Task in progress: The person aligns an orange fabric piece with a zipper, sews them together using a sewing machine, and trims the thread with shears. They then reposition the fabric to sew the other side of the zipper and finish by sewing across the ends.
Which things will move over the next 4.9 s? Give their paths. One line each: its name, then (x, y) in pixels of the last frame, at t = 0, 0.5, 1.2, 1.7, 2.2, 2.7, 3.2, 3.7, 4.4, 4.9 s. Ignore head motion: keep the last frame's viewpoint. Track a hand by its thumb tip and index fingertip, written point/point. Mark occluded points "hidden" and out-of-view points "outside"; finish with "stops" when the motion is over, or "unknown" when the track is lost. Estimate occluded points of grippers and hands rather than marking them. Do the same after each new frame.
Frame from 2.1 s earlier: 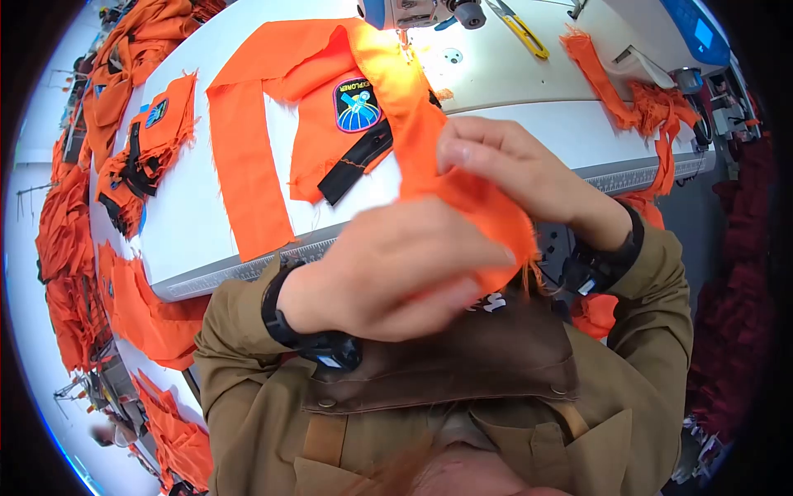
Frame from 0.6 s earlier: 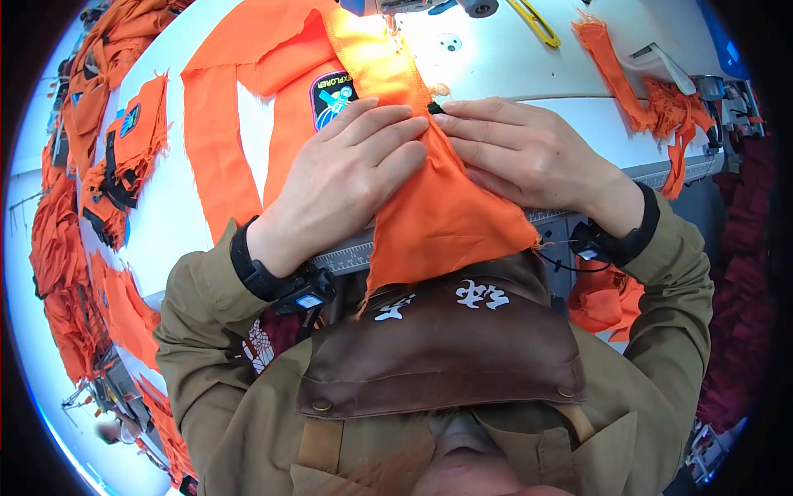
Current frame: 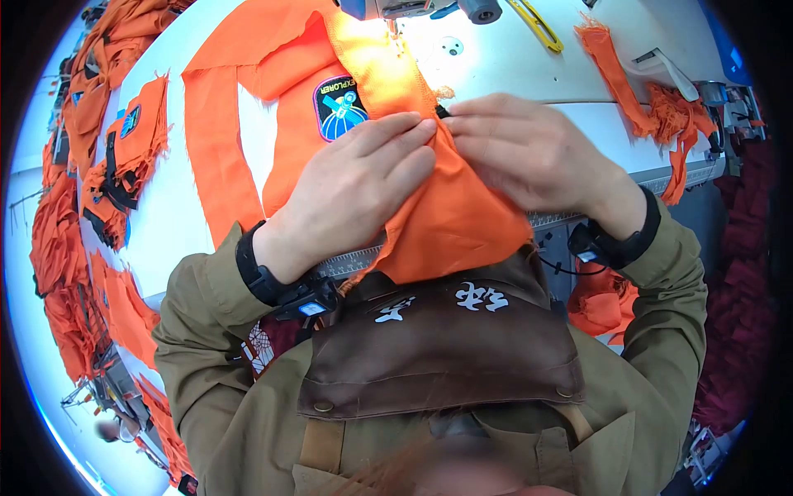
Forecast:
orange garment piece with Explorer patch and zipper: (378, 130) (379, 129) (371, 128) (369, 127) (367, 126) (366, 126) (365, 126) (373, 117) (365, 115) (367, 112)
yellow thread snips: (534, 22) (526, 26) (483, 105) (480, 109) (476, 111) (476, 111) (477, 113) (492, 45) stops
left hand: (400, 178)/(420, 151) (410, 172)/(440, 144) (403, 172)/(434, 143) (402, 172)/(434, 144) (402, 171)/(436, 146) (406, 169)/(438, 144) (403, 171)/(434, 146) (378, 160)/(399, 118) (382, 162)/(366, 113) (386, 163)/(403, 139)
right hand: (479, 146)/(465, 125) (553, 43)/(541, 23) (490, 119)/(505, 100) (488, 125)/(501, 103) (484, 125)/(498, 105) (480, 125)/(496, 104) (484, 125)/(499, 108) (465, 166)/(429, 126) (459, 143)/(452, 130) (466, 174)/(432, 132)

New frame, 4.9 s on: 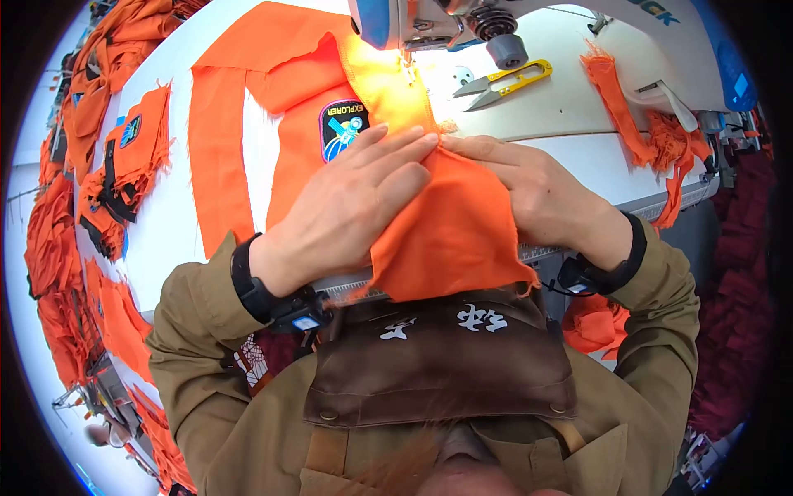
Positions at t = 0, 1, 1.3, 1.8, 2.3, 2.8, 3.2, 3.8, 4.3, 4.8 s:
orange garment piece with Explorer patch and zipper: (378, 143) (372, 109) (369, 111) (367, 118) (378, 119) (378, 117) (377, 119) (372, 118) (372, 120) (365, 102)
left hand: (396, 196)/(414, 172) (376, 147)/(399, 115) (373, 123)/(390, 89) (385, 179)/(401, 149) (410, 162)/(417, 131) (393, 160)/(409, 139) (386, 167)/(395, 152) (400, 152)/(420, 124) (392, 150)/(422, 123) (384, 126)/(413, 99)
right hand: (472, 207)/(442, 166) (458, 135)/(438, 109) (447, 97)/(435, 80) (462, 135)/(442, 116) (472, 160)/(449, 138) (474, 166)/(454, 144) (471, 151)/(453, 125) (460, 140)/(449, 124) (458, 136)/(445, 123) (459, 120)/(432, 101)

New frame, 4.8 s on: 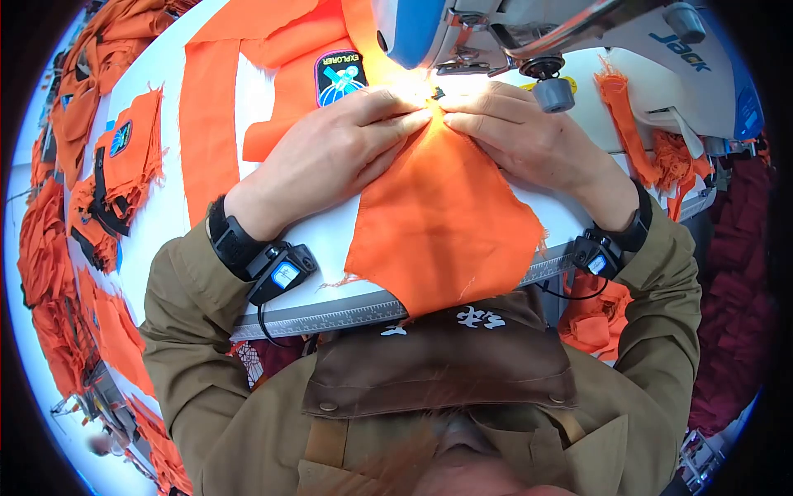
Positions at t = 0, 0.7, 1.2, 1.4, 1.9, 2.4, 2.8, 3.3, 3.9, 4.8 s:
orange garment piece with Explorer patch and zipper: (378, 118) (381, 110) (368, 124) (360, 128) (335, 151) (339, 154) (340, 141) (347, 143) (355, 151) (361, 158)
left hand: (397, 143)/(429, 116) (393, 127)/(424, 100) (386, 194)/(351, 161) (364, 190)/(343, 173) (322, 95)/(318, 67) (393, 168)/(407, 123) (375, 213)/(368, 185) (368, 194)/(360, 183) (419, 152)/(428, 122) (383, 94)/(371, 79)
right hand: (475, 140)/(449, 120) (474, 131)/(443, 107) (489, 150)/(459, 112) (482, 190)/(446, 146) (411, 233)/(393, 205) (491, 206)/(463, 183) (465, 147)/(441, 117) (464, 140)/(444, 114) (465, 122)/(451, 102) (468, 127)/(443, 91)

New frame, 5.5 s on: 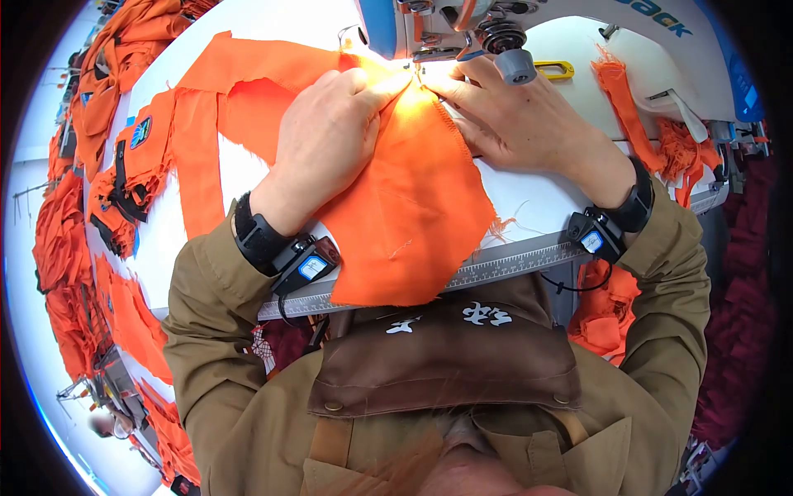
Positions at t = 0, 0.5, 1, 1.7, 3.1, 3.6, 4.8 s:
orange garment piece with Explorer patch and zipper: (359, 146) (353, 145) (355, 146) (354, 146) (358, 149) (343, 140) (345, 137)
left hand: (373, 109)/(402, 81) (424, 157)/(432, 110) (426, 158)/(425, 100) (423, 154)/(423, 95) (431, 166)/(434, 131) (412, 174)/(444, 126) (418, 156)/(437, 120)
right hand: (457, 117)/(438, 84) (468, 136)/(463, 116) (465, 124)/(460, 109) (459, 117)/(451, 96) (486, 192)/(474, 178) (481, 194)/(469, 176) (474, 191)/(462, 172)

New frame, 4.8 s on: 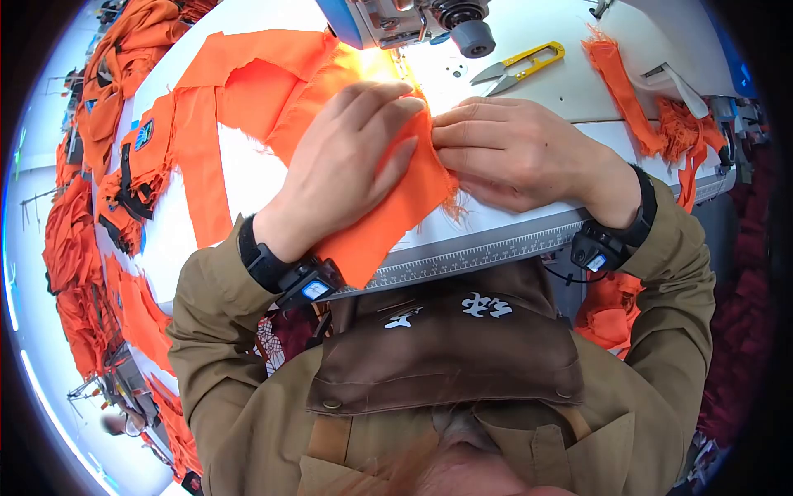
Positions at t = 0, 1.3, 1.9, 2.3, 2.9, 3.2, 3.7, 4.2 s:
orange garment piece with Explorer patch and zipper: (328, 126) (311, 106) (313, 99) (313, 100) (307, 89) (305, 90) (309, 88) (301, 78)
left hand: (402, 142)/(417, 105) (396, 137)/(414, 92) (399, 129)/(414, 83) (400, 151)/(412, 93) (399, 148)/(407, 85) (392, 144)/(396, 112) (390, 142)/(399, 125) (379, 129)/(407, 101)
right hand: (460, 174)/(446, 156) (455, 177)/(430, 139) (449, 167)/(430, 125) (446, 163)/(430, 118) (450, 167)/(434, 139) (453, 169)/(437, 144) (460, 184)/(437, 156) (456, 184)/(422, 144)

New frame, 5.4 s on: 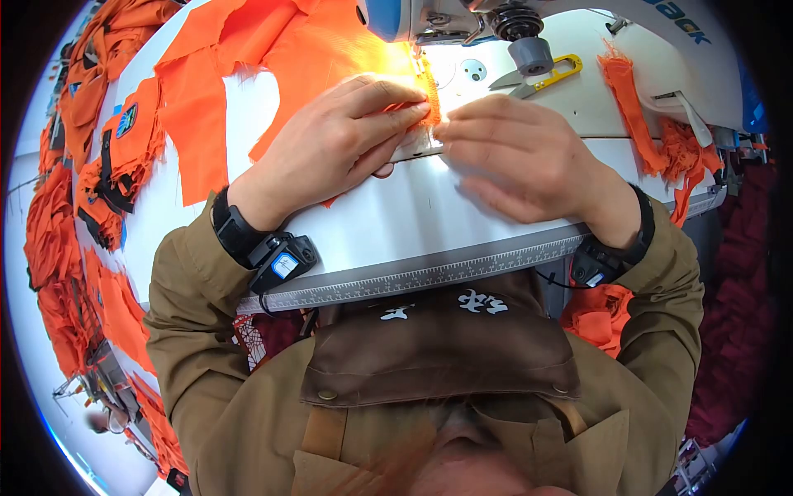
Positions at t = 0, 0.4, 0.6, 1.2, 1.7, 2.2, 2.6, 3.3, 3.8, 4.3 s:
orange garment piece with Explorer patch and zipper: (307, 72) (302, 66) (301, 60) (288, 34) (283, 31) (266, 37) (287, 133) (307, 152) (295, 169) (298, 186)
left hand: (390, 131)/(427, 110) (393, 136)/(423, 115) (392, 137)/(422, 116) (382, 91)/(405, 68) (379, 86)/(402, 66) (362, 88)/(375, 42) (316, 262)/(342, 216) (328, 273)/(348, 259) (367, 140)/(394, 93) (357, 152)/(351, 122)
right hand: (472, 173)/(455, 142) (461, 142)/(446, 118) (466, 150)/(441, 112) (467, 147)/(441, 89) (467, 150)/(445, 95) (546, 112)/(526, 76) (677, 169)/(678, 153) (641, 135)/(643, 131) (633, 123)/(639, 116) (636, 115)/(641, 114)

